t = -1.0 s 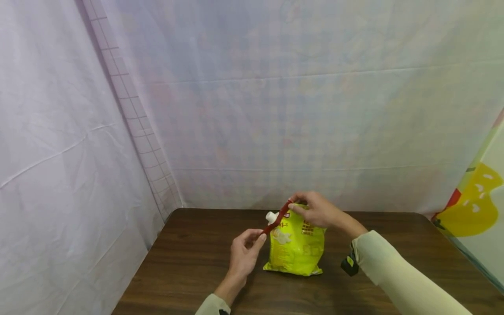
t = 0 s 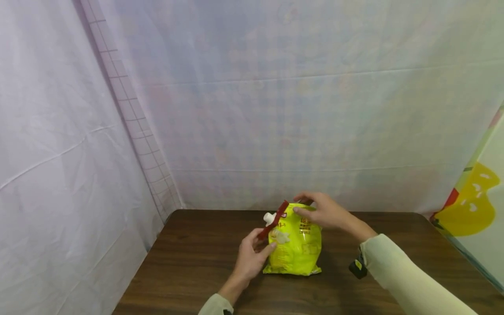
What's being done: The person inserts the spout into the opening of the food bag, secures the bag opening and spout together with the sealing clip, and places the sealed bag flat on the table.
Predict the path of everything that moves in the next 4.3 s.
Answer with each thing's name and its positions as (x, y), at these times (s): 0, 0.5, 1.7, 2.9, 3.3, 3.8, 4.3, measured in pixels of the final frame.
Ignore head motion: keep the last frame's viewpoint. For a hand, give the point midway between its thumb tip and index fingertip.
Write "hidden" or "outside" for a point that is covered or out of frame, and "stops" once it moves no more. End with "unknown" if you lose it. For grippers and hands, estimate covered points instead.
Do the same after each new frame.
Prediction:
yellow food bag: (295, 242) (295, 241) (295, 240) (297, 244) (298, 250) (298, 256) (298, 262)
red sealing clip: (275, 222) (275, 222) (274, 222) (274, 224) (274, 225) (273, 232) (272, 241)
white plastic spout: (269, 219) (268, 219) (268, 219) (269, 219) (269, 222) (269, 228) (268, 237)
left hand: (281, 235) (280, 235) (279, 235) (280, 236) (280, 237) (280, 241) (280, 247)
right hand: (299, 204) (314, 207) (323, 241) (325, 242) (325, 244) (324, 248) (324, 253)

